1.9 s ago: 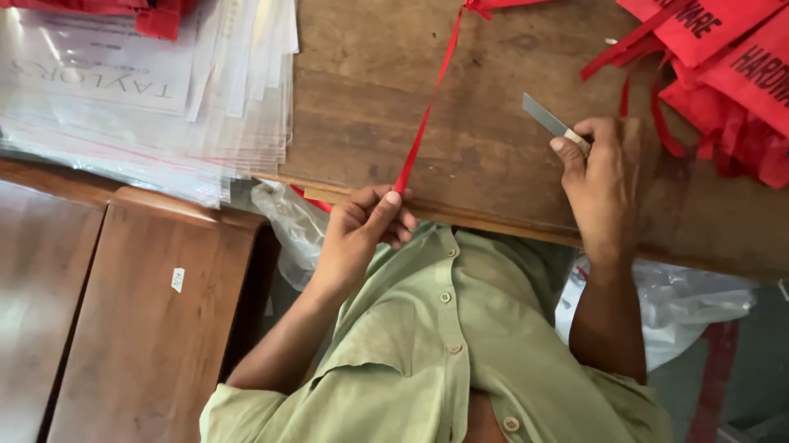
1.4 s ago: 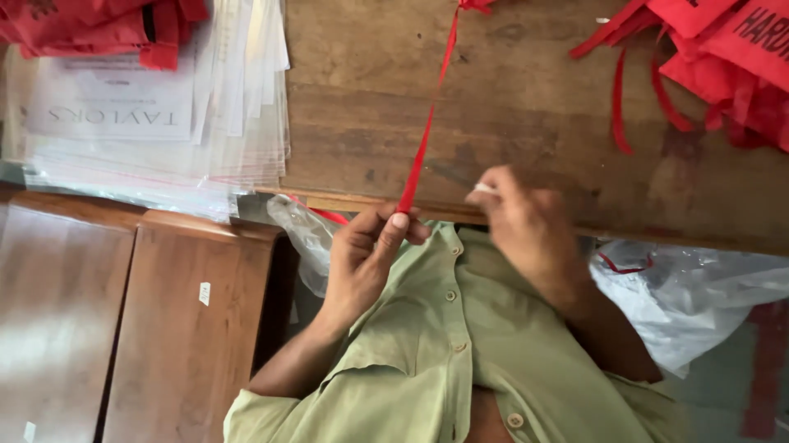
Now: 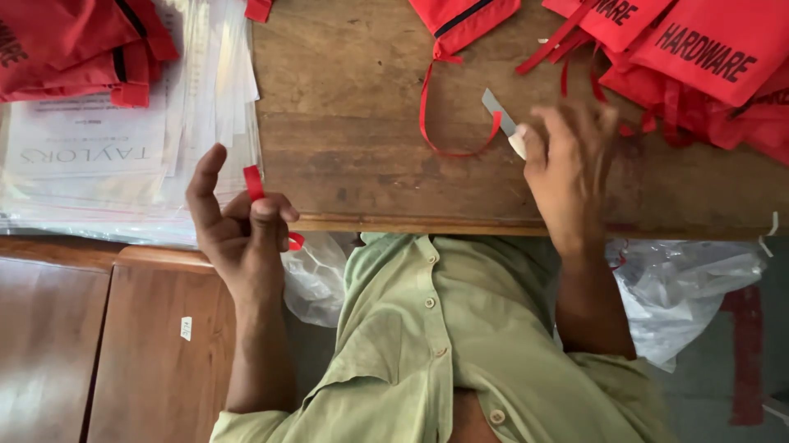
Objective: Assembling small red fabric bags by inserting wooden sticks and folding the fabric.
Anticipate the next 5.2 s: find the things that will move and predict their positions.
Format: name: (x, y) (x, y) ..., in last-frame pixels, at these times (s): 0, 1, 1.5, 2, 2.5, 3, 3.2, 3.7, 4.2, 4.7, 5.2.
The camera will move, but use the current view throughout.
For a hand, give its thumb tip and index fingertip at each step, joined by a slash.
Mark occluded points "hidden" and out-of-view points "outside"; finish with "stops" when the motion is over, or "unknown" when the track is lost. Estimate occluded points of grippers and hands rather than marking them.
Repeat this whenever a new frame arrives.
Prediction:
small blade with taped handle: (505, 123) (463, 142) stops
red HARDWARE zip pouch: (462, 17) outside (454, 0) (454, 0) (454, 0) (454, 0) (454, 0) hidden hidden hidden hidden
red HARDWARE zip pouch: hidden hidden hidden (384, 25) (357, 113) (338, 114) (338, 114) (357, 110) (384, 163) (403, 161) (410, 162)
long red ribbon: (254, 185) (321, 171) (328, 185) (339, 180) (357, 181) (414, 201) (435, 197) (448, 233) (475, 245) (527, 224) (514, 242)
left hand: (268, 195)/(215, 151) (324, 178)/(315, 153) (336, 191)/(322, 167) (341, 200)/(335, 179) (353, 194)/(372, 182) (404, 208)/(385, 146) (421, 214)/(388, 141) (417, 167)/(423, 142) (434, 218)/(430, 203) (463, 226)/(459, 195) (462, 222)/(461, 200)
right hand: (525, 127)/(538, 114) outside unknown

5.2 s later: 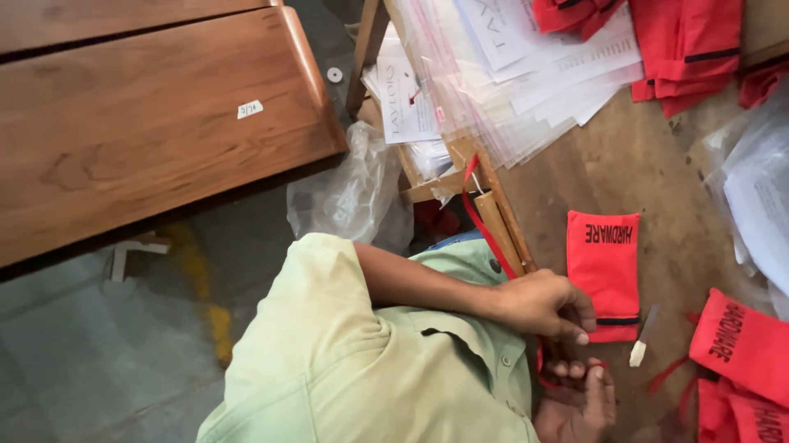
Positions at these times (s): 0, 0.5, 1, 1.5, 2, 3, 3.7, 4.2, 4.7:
red HARDWARE zip pouch: (604, 273) (606, 253) (593, 243) (598, 243) (593, 242) (585, 245) stops
long red ribbon: (542, 369) (520, 358) (513, 333) (513, 327) (512, 322) (506, 325) (503, 326) (507, 324) (511, 328)
left hand: (578, 342)/(586, 327) (569, 318)/(577, 308) (552, 296)/(561, 284) (555, 293)/(562, 286) (545, 289)/(558, 289) (539, 296)/(553, 286) (540, 294)/(553, 287) (538, 299)/(557, 296) (539, 300)/(555, 296)
right hand: (602, 373)/(594, 365) (573, 361)/(571, 350) (555, 334)/(545, 326) (548, 323)/(541, 318) (547, 314)/(536, 314) (539, 316)/(527, 315) (536, 314)/(522, 311) (542, 315)/(527, 311) (543, 319)/(531, 310)

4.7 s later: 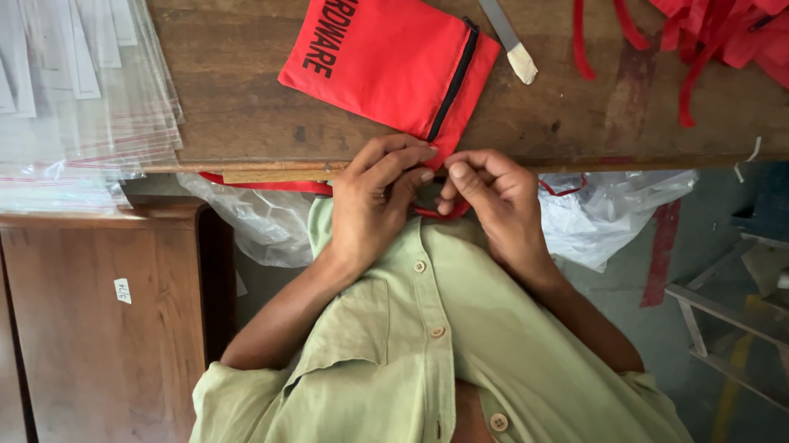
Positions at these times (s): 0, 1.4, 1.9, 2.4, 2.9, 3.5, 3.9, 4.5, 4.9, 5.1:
red HARDWARE zip pouch: (390, 66) (389, 60) (391, 54) (386, 61) (383, 66) (377, 47) (375, 43) (375, 55) (374, 68) (361, 72)
long red ribbon: (441, 214) (433, 214) (430, 210) (425, 208) (421, 208) (422, 153) (417, 152) (201, 205) (387, 189) (375, 181)
left hand: (424, 172)/(428, 153) (403, 175)/(418, 136) (412, 157)/(415, 133) (410, 154)/(407, 128) (403, 151)/(384, 137) (410, 172)/(381, 148) (430, 189)/(420, 143) (409, 184)/(409, 165) (403, 200)/(389, 161) (379, 195)/(370, 152)
right hand: (458, 169)/(448, 165) (446, 164)/(459, 131) (449, 158)/(462, 118) (449, 158)/(458, 110) (440, 166)/(450, 119) (431, 152)/(429, 146) (422, 156)/(421, 147) (416, 187)/(411, 160) (386, 174)/(408, 161) (384, 174)/(404, 164)

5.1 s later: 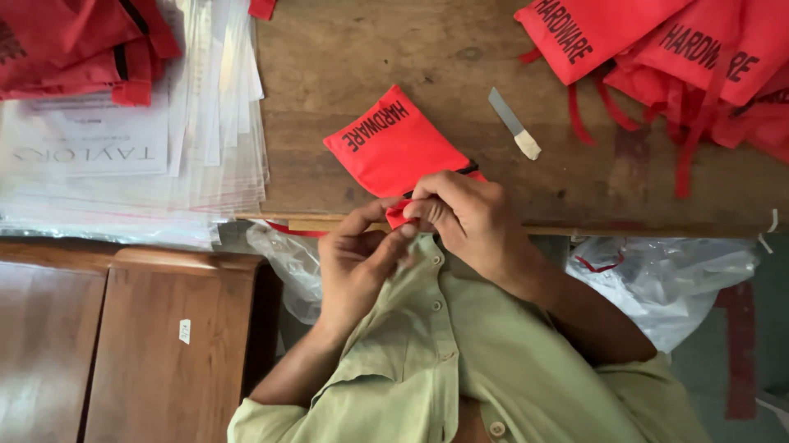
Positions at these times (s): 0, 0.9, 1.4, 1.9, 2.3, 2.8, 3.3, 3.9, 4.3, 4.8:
red HARDWARE zip pouch: (397, 148) (343, 175) (301, 154) (365, 251) (399, 240) (389, 241) (391, 256) (389, 240) (417, 236) (407, 238)
long red ribbon: (402, 215) (377, 207) (357, 200) (219, 307) (252, 282) (384, 209) (236, 258) (236, 249) (253, 239) (265, 236)
left hand: (405, 230)/(401, 202) (379, 236)/(380, 213) (319, 214)/(338, 208) (347, 264)/(377, 247) (387, 263)/(374, 229) (384, 214)/(376, 181) (391, 218)/(380, 200) (370, 230)/(357, 186) (382, 202)/(376, 188) (387, 219)/(395, 226)
right hand: (407, 204)/(420, 199) (424, 215)/(430, 197) (377, 214)/(390, 202) (360, 242)/(358, 259) (394, 181)/(396, 178) (382, 226)/(378, 181) (385, 199)/(375, 192) (392, 174)/(393, 163) (406, 172)/(397, 182) (418, 198)/(420, 174)

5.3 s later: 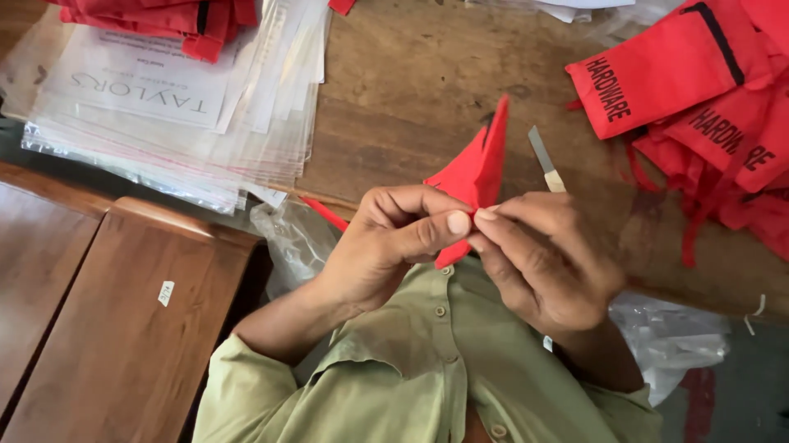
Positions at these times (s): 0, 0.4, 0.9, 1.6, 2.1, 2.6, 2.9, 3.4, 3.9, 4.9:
red HARDWARE zip pouch: (471, 178) (476, 199) (462, 151) (484, 193) (454, 235) (461, 236) (469, 227) (481, 177) (478, 202) (474, 72)
long red ribbon: (325, 214) (317, 224) (320, 213) (332, 217) (331, 209) (337, 201) (340, 207) (486, 225) (497, 226) (414, 156)
left hand: (452, 221)/(464, 224) (451, 222)/(463, 220) (431, 199)/(458, 205) (457, 246)/(464, 219) (450, 211)/(467, 187) (447, 210)/(449, 197) (454, 216)/(456, 222) (459, 215)/(466, 229) (443, 200)/(446, 211) (400, 182)/(396, 180)
right hand: (471, 230)/(490, 209) (500, 186)/(505, 193) (483, 232)/(477, 220) (498, 212)/(480, 200) (470, 193)/(476, 197) (458, 213)/(459, 194) (492, 198)/(502, 181) (490, 226)/(500, 216) (510, 224)/(523, 218) (497, 80)/(489, 60)

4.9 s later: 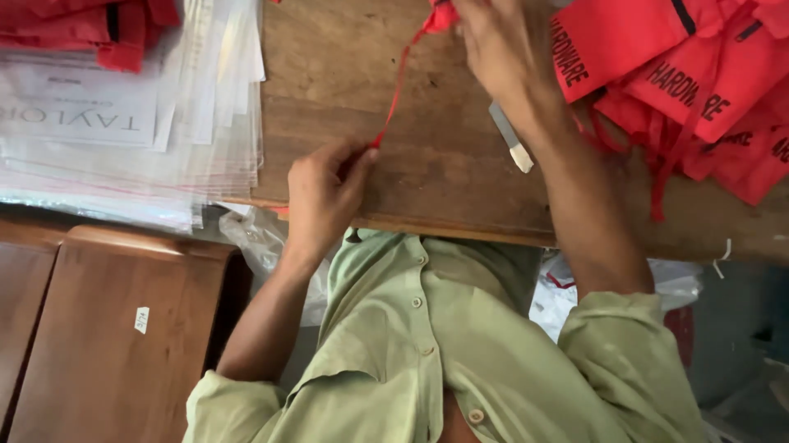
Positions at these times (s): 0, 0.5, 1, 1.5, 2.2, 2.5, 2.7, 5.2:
small blade with taped handle: (510, 137) (516, 122) (437, 173) (438, 212) (472, 214) (461, 189) (457, 189) (514, 144)
red HARDWARE zip pouch: (444, 12) (452, 27) (452, 27) (452, 27) (452, 27) (452, 27) (452, 27) hidden
long red ribbon: (385, 123) (369, 148) (367, 171) (402, 202) (422, 202) (425, 181) (437, 189) (342, 157)
left hand: (372, 154)/(369, 152) (359, 178)/(354, 175) (361, 209)/(347, 209) (399, 235)/(396, 224) (423, 229)/(431, 181) (415, 194)/(415, 181) (413, 200)/(419, 179) (324, 160)/(325, 149)
right hand: (471, 20)/outside (526, 145)/(544, 138) (453, 190)/(457, 180) (451, 222)/(444, 208) (474, 224)/(475, 217) (469, 215)/(466, 213) (463, 215)/(460, 216) unknown

